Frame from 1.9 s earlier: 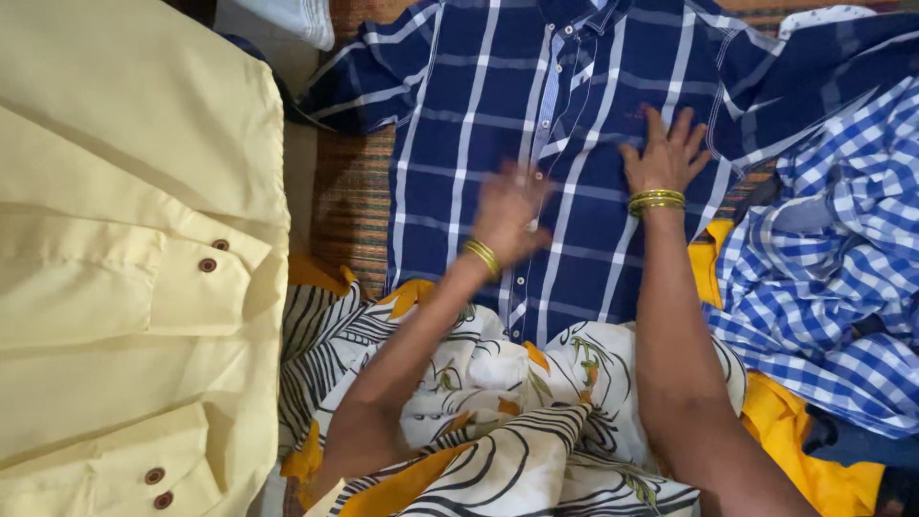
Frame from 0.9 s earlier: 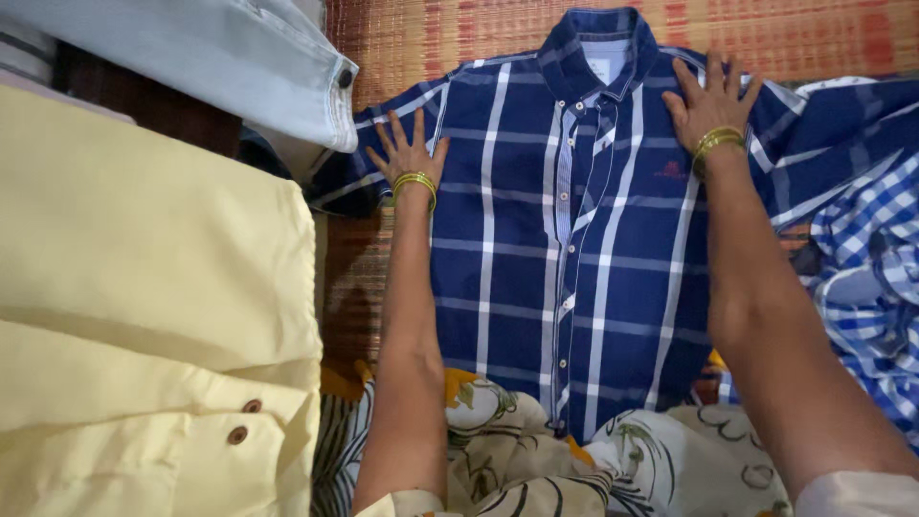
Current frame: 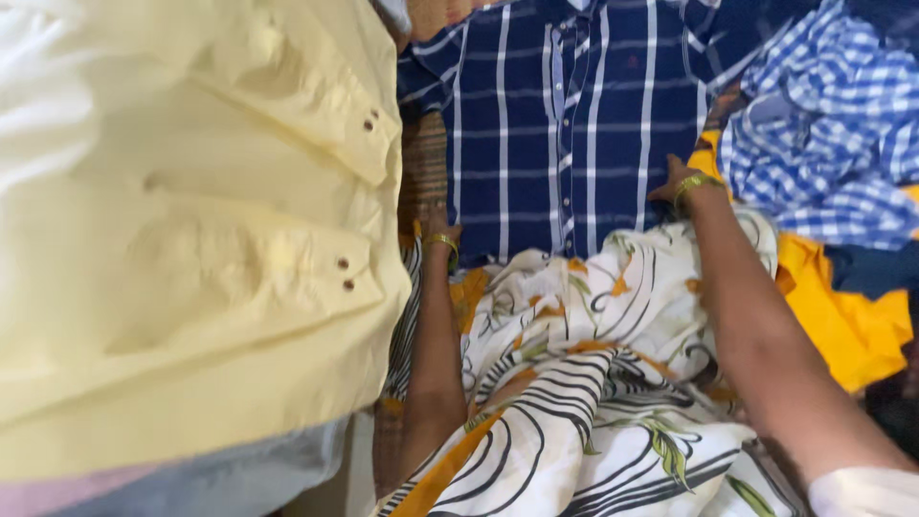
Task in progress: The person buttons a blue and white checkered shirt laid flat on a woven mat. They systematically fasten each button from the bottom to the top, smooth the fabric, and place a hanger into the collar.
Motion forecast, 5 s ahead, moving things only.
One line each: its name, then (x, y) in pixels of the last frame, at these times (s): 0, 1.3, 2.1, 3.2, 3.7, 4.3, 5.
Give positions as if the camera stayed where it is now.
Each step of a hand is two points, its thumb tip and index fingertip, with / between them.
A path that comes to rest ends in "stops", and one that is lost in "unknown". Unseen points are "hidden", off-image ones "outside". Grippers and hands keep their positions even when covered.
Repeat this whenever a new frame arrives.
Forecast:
left hand: (460, 228)/(432, 196) (457, 263)/(452, 248) (488, 160)/(462, 135) (558, 162)/(568, 146) (570, 144)/(565, 141) (554, 143)/(554, 135) (559, 146)/(550, 138)
right hand: (646, 196)/(668, 151) (795, 215)/(784, 194) (611, 144)/(619, 108) (570, 138)/(574, 145) (573, 133)/(573, 136) (577, 128)/(574, 133) (568, 137)/(572, 142)

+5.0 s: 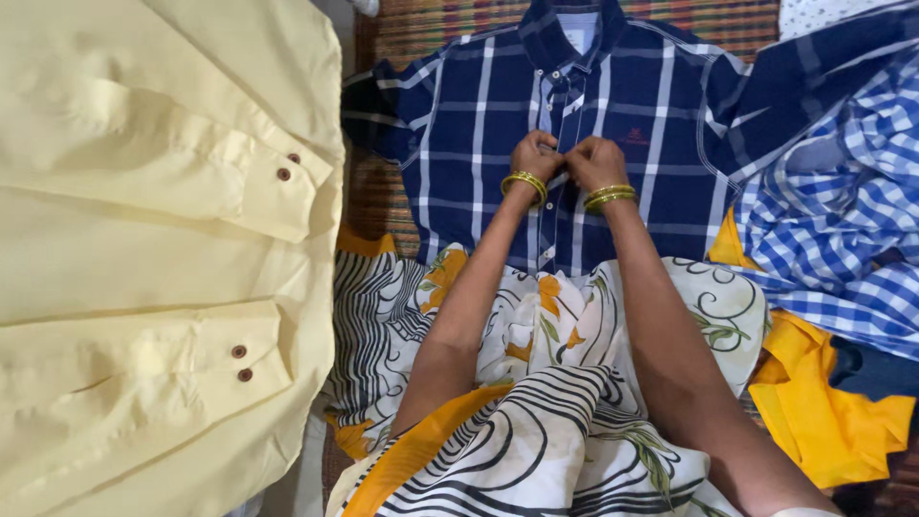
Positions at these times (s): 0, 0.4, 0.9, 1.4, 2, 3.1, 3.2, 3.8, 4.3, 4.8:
left hand: (560, 156)/(551, 145) (558, 178)/(538, 144) (542, 162)/(536, 156) (540, 158)/(534, 158) (545, 154)/(543, 153) (553, 157)/(548, 158) (548, 156)/(545, 155) (541, 150)/(530, 137) (512, 152)/(496, 112) (388, 118)/(358, 107)
right hand: (570, 153)/(574, 158) (560, 163)/(569, 170) (568, 165)/(572, 167) (566, 158)/(574, 160) (560, 156)/(568, 154) (559, 161)/(560, 160) (556, 160)/(558, 162) (553, 155)/(559, 156) (599, 131)/(604, 129) (663, 71)/(668, 59)

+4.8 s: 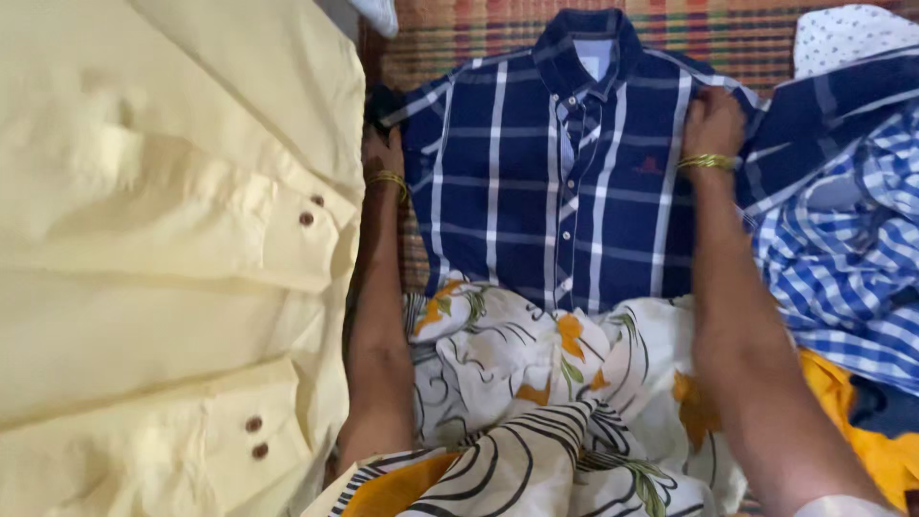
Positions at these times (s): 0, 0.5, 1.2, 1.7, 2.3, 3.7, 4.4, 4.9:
navy and white checkered shirt: (570, 184) (569, 174) (576, 180) (581, 185) (582, 187) (592, 211) stops
left hand: (399, 127)/(366, 112) (380, 93)/(364, 86) (544, 53)/(555, 40) (563, 70)/(581, 41) (560, 60)/(573, 30) (479, 241)/(455, 204) outside outside
right hand: (698, 101)/(703, 88) (726, 37)/(728, 37) (659, 35)/(665, 30) (631, 61)/(628, 52) (620, 67)/(630, 49) (671, 318)/(687, 285) (748, 412)/(784, 375) outside

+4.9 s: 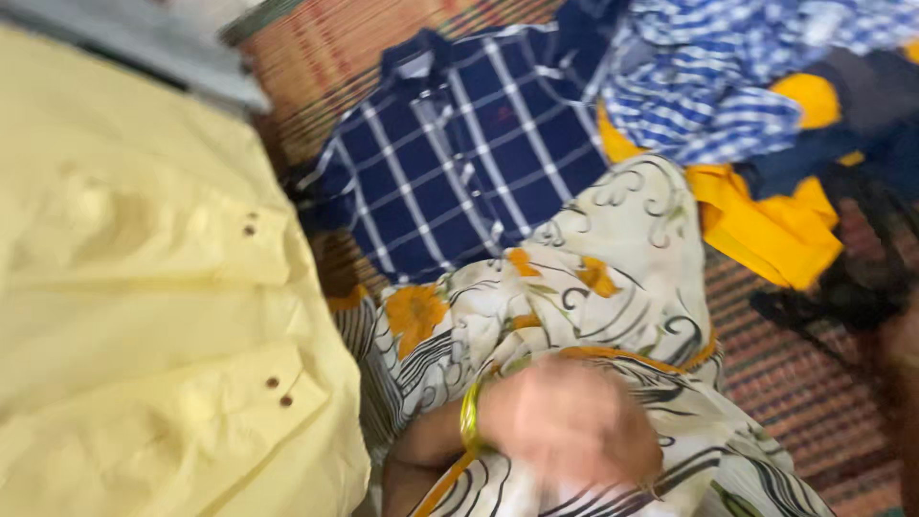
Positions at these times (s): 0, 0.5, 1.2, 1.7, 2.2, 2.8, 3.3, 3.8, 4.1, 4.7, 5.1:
navy and white checkered shirt: (470, 169) (470, 169) (470, 169) (470, 169) (470, 169) (470, 169) (457, 160) (452, 156) (447, 141) (447, 140) (457, 142)
black plastic hanger: hidden hidden (595, 254) (464, 136) (423, 141) (381, 118) outside outside outside (344, 9) (375, 25)
left hand: (600, 427)/(630, 403) (471, 282)/(453, 260) (494, 316)/(492, 311) (440, 248)/(434, 232) (365, 199)/(368, 200) (346, 201)/(349, 203) (411, 94)/(410, 89) (379, 97)/(382, 90) (375, 77)/(373, 69) (427, 85)/(429, 52) (423, 94)/(424, 81)
right hand: (849, 280)/(876, 279) (905, 155)/(907, 167) (643, 263)/(642, 228) (536, 140)/(532, 112) (498, 160)/(487, 141) (497, 139)/(497, 137) (516, 18)/(526, 11) (528, 20)/(538, 16) (498, 43)/(515, 43) (445, 91)/(441, 89) (451, 83)/(438, 74)

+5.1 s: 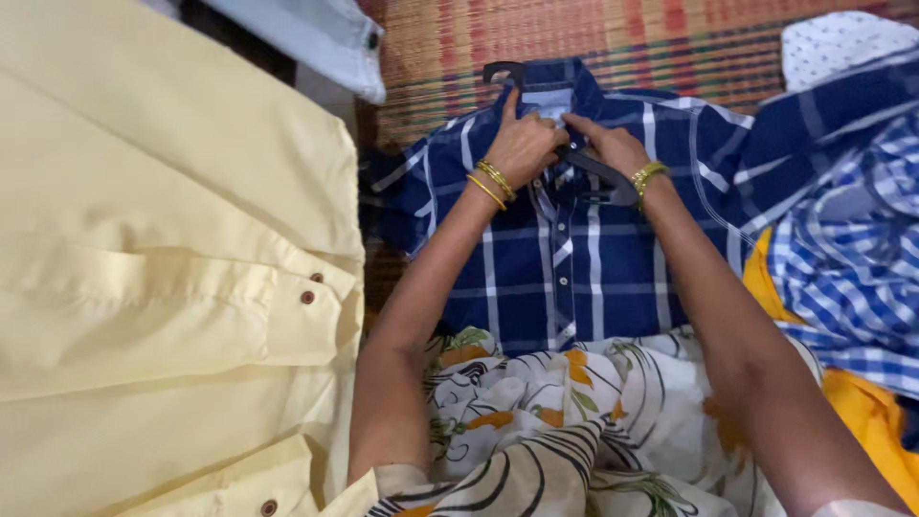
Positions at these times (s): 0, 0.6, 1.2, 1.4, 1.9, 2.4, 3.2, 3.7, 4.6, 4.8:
navy and white checkered shirt: (567, 227) (546, 231) (565, 232) (560, 231) (554, 223) (557, 228) (559, 235) (560, 241) (555, 233) (555, 233)
black plastic hanger: (553, 136) (497, 131) (515, 88) (514, 95) (514, 95) (505, 83) (532, 132) stops
left hand: (553, 159)/(561, 146) (524, 138)/(520, 133) (571, 115)/(575, 114) (553, 122)/(556, 101) (524, 161)/(495, 121) (544, 100)/(510, 98) (504, 108)/(490, 98) (496, 96)/(497, 105) (566, 172)/(532, 122) (563, 215)/(534, 164)
right hand: (588, 149)/(576, 130) (633, 129)/(621, 129) (604, 127)/(599, 88) (594, 129)/(619, 61) (571, 140)/(593, 106) (572, 144)/(595, 105) (573, 146)/(594, 107) (574, 149)/(593, 110) (583, 144)/(603, 97) (579, 174)/(604, 125)

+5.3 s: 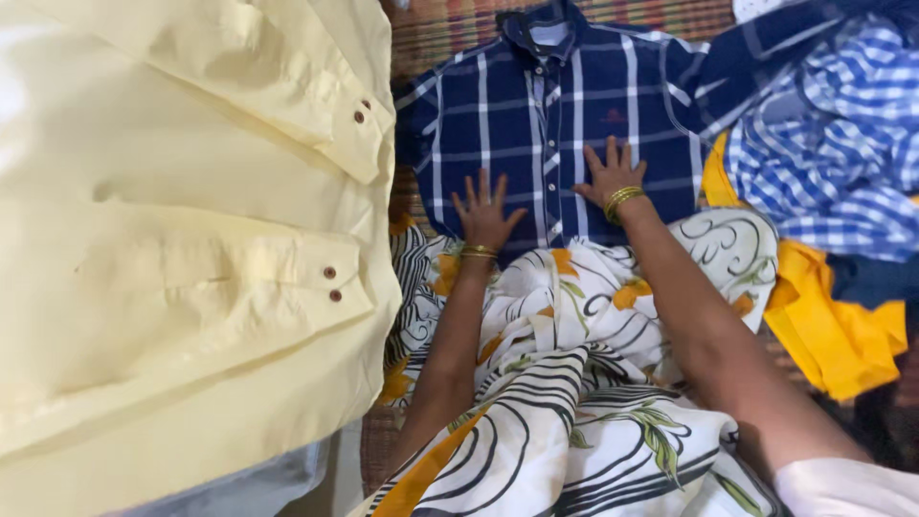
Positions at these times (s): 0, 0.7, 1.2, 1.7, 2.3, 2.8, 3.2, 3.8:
left hand: (525, 211)/(502, 174) (429, 232)/(427, 211) (530, 269)/(536, 250) (540, 212)/(529, 179) (537, 128)/(527, 117) (549, 127)/(534, 120) (549, 129)/(536, 126) (548, 135)/(540, 108)
right hand: (576, 186)/(589, 144) (604, 244)/(607, 203) (586, 247)/(591, 246) (551, 189)/(556, 150) (572, 140)/(569, 130) stops

